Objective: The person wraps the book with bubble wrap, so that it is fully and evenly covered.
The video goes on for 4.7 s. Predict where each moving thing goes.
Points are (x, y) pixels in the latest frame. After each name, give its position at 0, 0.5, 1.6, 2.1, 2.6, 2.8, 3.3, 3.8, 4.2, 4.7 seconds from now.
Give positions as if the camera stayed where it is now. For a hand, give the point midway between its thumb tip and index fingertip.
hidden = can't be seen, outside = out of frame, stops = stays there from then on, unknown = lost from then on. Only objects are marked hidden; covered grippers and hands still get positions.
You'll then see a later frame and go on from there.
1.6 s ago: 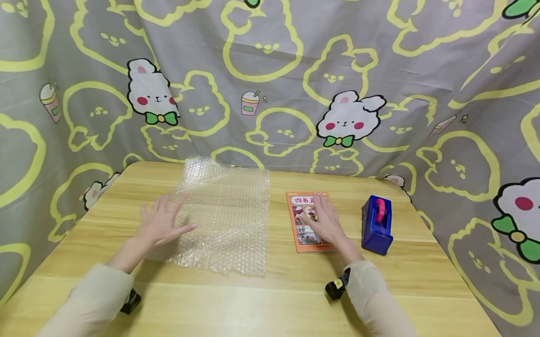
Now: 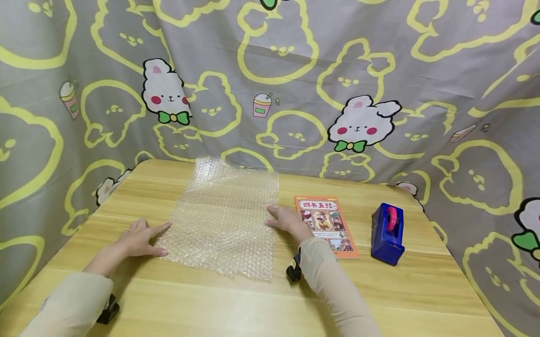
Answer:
clear bubble wrap sheet: (226, 219) (232, 220) (241, 221) stops
left hand: (167, 240) (170, 237) (181, 222) (192, 223) (258, 231) (278, 237) (303, 235) (305, 235) (307, 232) (322, 235)
right hand: (266, 215) (270, 219) (278, 228) (278, 230) (298, 225) (310, 227) (342, 231) (342, 238) (345, 240) unknown

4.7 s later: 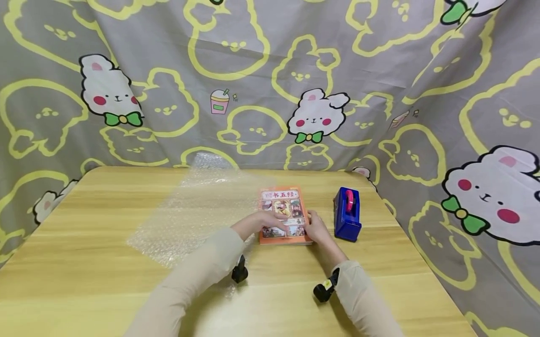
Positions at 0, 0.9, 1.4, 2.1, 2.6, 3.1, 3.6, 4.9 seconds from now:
orange illustrated book: (283, 215) (291, 205) (287, 195) (258, 194) (233, 199) (215, 199) (210, 200) (212, 208)
left hand: (288, 224) (270, 208) (264, 199) (233, 199) (209, 205) (190, 208) (185, 209) (188, 218)

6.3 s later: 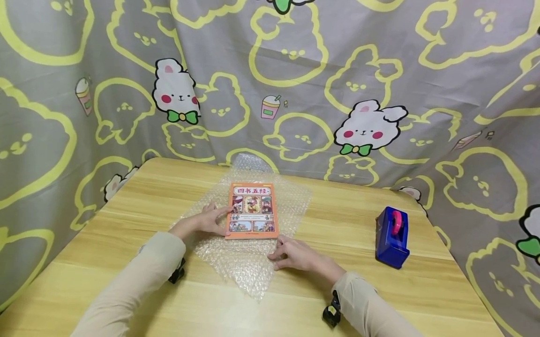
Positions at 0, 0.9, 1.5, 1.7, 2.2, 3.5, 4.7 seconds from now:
clear bubble wrap sheet: (246, 224) (247, 214) (248, 212) (248, 211) (248, 211) (266, 229) (279, 246)
orange illustrated book: (252, 210) (252, 210) (252, 210) (252, 210) (252, 210) (272, 227) (285, 247)
left hand: (230, 222) (229, 222) (230, 217) (230, 219) (230, 220) (249, 238) (265, 260)
right hand: (271, 267) (272, 234) (270, 231) (270, 226) (264, 221) (286, 248) (298, 270)

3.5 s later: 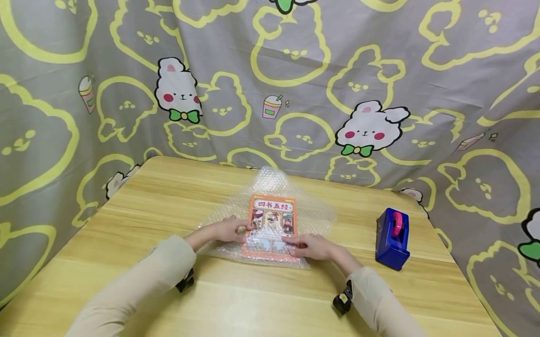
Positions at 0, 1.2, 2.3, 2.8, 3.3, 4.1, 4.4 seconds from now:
clear bubble wrap sheet: (266, 228) (279, 246) stops
orange illustrated book: (272, 227) (285, 247) stops
left hand: (249, 237) (265, 260) (264, 261) (266, 261) (273, 263) (274, 255) (278, 257)
right hand: (286, 248) (298, 270) (308, 202) (309, 204) (306, 220) (303, 228) (305, 220)

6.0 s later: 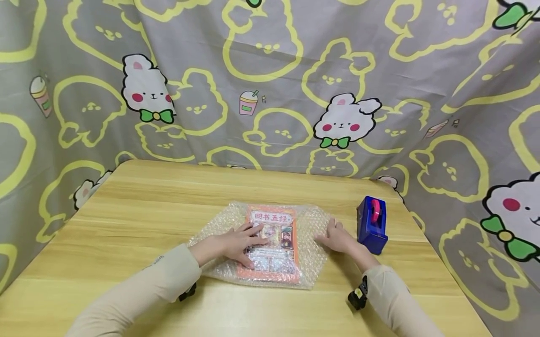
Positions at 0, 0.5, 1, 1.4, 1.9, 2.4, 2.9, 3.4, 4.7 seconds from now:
right hand: (325, 229) (321, 230) (324, 213) (312, 211) (287, 218) (278, 223) (276, 226) (274, 231) unknown

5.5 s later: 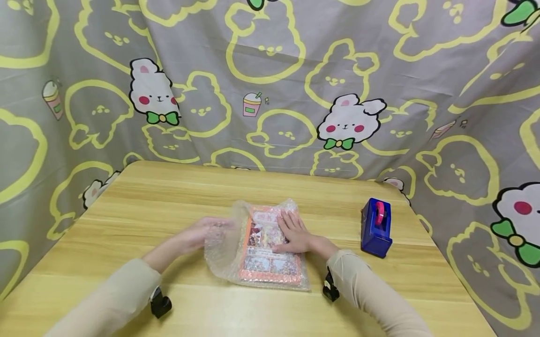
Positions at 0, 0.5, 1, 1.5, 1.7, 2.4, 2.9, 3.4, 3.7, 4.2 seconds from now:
clear bubble wrap sheet: (263, 246) (271, 246) (273, 246) (273, 246) (273, 245) (274, 245) stops
left hand: (229, 229) (261, 258) (270, 260) (270, 257) (272, 257) (273, 255) stops
right hand: (275, 233) (277, 231) (277, 228) (278, 236) (278, 236) (284, 236) (322, 231) (382, 228) (384, 235) (389, 232)

